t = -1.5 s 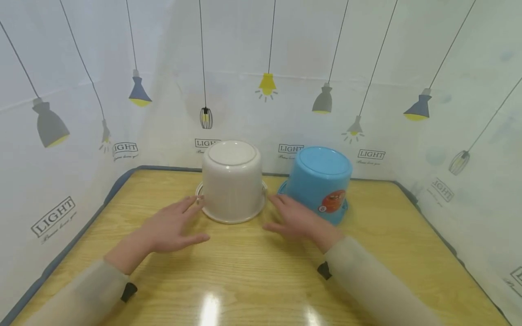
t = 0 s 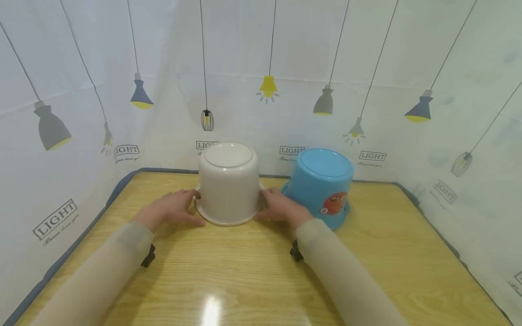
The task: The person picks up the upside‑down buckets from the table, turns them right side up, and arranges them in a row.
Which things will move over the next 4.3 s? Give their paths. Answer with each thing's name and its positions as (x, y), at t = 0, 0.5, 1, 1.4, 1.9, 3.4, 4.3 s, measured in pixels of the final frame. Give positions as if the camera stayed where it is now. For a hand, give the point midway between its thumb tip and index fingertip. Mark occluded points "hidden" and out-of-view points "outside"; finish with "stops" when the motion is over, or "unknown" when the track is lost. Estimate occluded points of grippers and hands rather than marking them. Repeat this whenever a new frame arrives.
white plastic bucket: (229, 184) (228, 183) (227, 182) (226, 179) (227, 175) (226, 151) (223, 160)
left hand: (208, 206) (206, 205) (204, 203) (201, 201) (201, 196) (196, 183) (190, 173)
right hand: (256, 202) (255, 203) (255, 202) (254, 199) (256, 196) (264, 177) (263, 177)

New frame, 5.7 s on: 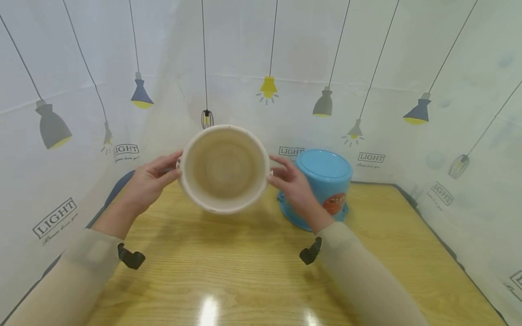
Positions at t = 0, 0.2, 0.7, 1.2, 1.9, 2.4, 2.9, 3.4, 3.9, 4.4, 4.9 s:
left hand: (189, 160) (190, 158) (190, 154) (194, 148) (199, 151) (199, 152) (198, 152) (196, 151) (197, 144) (234, 160) (273, 195)
right hand: (268, 166) (270, 164) (270, 160) (272, 152) (269, 153) (268, 153) (267, 152) (269, 151) (269, 152) (286, 174) (309, 199)

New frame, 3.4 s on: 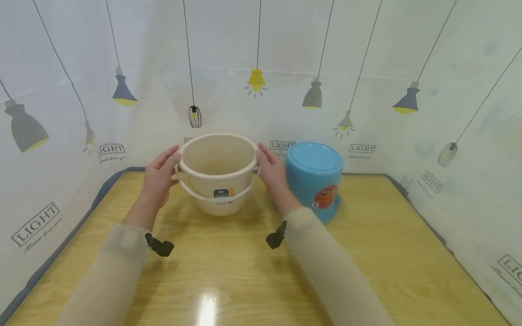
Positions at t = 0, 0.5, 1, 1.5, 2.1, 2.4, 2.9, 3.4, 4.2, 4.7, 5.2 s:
left hand: (183, 149) (184, 141) (222, 156) (263, 191) (279, 216) (281, 212) (281, 203) (282, 202) (284, 200) (286, 199) (285, 194)
right hand: (259, 146) (258, 147) (276, 169) (300, 194) (328, 211) (333, 212) (332, 209) (328, 207) (329, 206) (334, 201) (339, 195)

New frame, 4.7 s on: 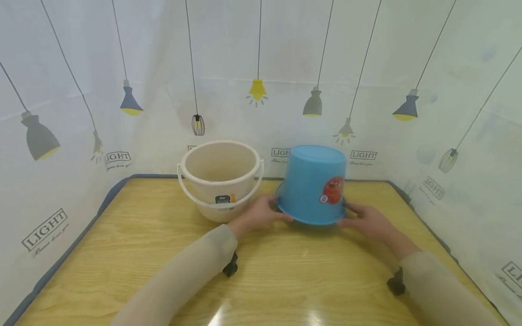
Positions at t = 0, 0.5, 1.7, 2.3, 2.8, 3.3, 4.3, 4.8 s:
blue plastic bucket with red sticker: (314, 185) (313, 180) (318, 164) (319, 170) (320, 178) (322, 181) stops
left hand: (287, 205) (286, 200) (284, 191) (281, 184) (281, 181) (282, 178) (283, 163) (284, 154)
right hand: (335, 207) (340, 200) (355, 185) (356, 182) (356, 179) (358, 176) (362, 163) (350, 158)

